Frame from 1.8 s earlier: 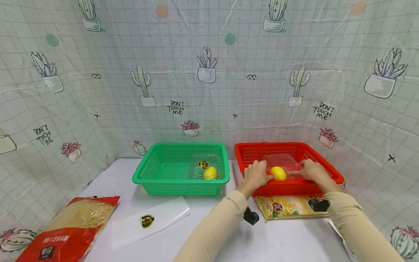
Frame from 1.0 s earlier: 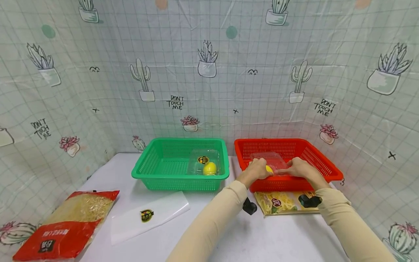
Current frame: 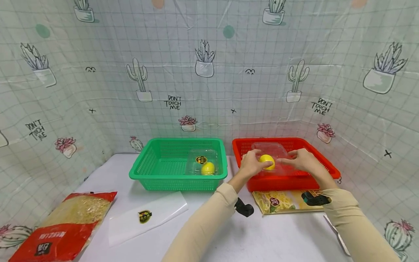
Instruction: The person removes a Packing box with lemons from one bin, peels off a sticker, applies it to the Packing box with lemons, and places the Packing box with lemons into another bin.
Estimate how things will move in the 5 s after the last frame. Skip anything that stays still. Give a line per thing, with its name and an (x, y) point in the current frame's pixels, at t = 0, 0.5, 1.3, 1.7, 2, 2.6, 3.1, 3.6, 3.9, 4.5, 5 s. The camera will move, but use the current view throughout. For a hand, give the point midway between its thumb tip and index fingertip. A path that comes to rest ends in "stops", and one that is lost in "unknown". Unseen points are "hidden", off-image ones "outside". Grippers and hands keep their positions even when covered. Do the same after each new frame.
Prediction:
clear plastic box with lemon: (270, 159) (269, 156) (259, 165) (255, 180) (254, 186) (239, 200) (230, 207) (223, 208) stops
left hand: (267, 156) (259, 150) (242, 156) (234, 168) (230, 172) (217, 184) (206, 188) (205, 188) (201, 187) (166, 199) (146, 210)
right hand: (283, 158) (282, 151) (277, 146) (268, 156) (265, 163) (256, 185) (249, 195) (243, 199) stops

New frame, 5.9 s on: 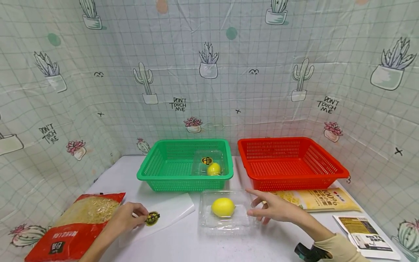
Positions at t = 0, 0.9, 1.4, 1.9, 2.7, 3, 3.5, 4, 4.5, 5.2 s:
black and gold sticker: (153, 218) (152, 217) (152, 215) (151, 214) (196, 200) (213, 198) (226, 196) (229, 195) (227, 197) (227, 201)
left hand: (150, 216) (150, 215) (150, 213) (153, 210) (198, 199) (214, 196) (226, 196) stops

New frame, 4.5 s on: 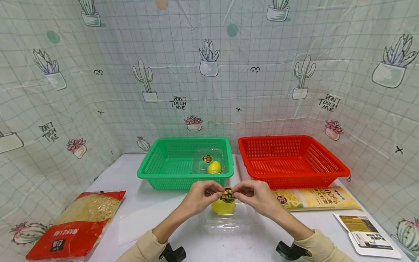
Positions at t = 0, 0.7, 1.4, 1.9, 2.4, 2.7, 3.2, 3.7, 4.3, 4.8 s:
left hand: (225, 192) (225, 195) (224, 198) (224, 197) (224, 197) (224, 196) (224, 197) (221, 201) (220, 194) (224, 192)
right hand: (234, 193) (233, 196) (233, 199) (233, 198) (232, 198) (231, 198) (230, 198) (235, 202) (237, 194) (238, 192)

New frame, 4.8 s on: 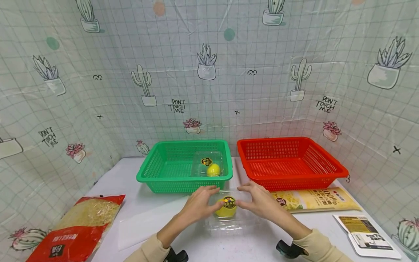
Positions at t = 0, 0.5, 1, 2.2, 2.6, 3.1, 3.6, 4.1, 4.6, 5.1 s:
clear plastic box with lemon: (227, 212) (227, 212) (227, 212) (227, 212) (227, 212) (227, 212) (227, 212) (227, 212) (225, 200) (211, 178)
black and gold sticker: (228, 202) (228, 202) (228, 202) (228, 202) (228, 202) (228, 202) (228, 202) (228, 206) (225, 192) (211, 170)
left hand: (223, 194) (226, 198) (224, 196) (227, 198) (226, 197) (212, 193) (209, 194) (209, 193) (204, 182) (194, 165)
right hand: (237, 194) (235, 198) (237, 196) (234, 199) (235, 199) (245, 201) (249, 212) (248, 212) (249, 198) (238, 171)

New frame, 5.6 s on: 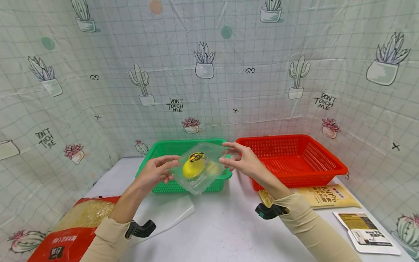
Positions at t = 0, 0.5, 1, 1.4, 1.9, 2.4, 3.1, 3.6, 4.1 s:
clear plastic box with lemon: (199, 167) (188, 161) (177, 158) (174, 160) (174, 162) (173, 166) (173, 166) (172, 167) hidden
black and gold sticker: (196, 156) (185, 151) (175, 147) (172, 152) (172, 157) (172, 161) (172, 161) (172, 162) hidden
left hand: (181, 159) (171, 155) (163, 152) (161, 155) (164, 162) (166, 168) stops
right hand: (222, 152) (207, 149) (193, 153) (186, 159) (185, 165) (182, 169) stops

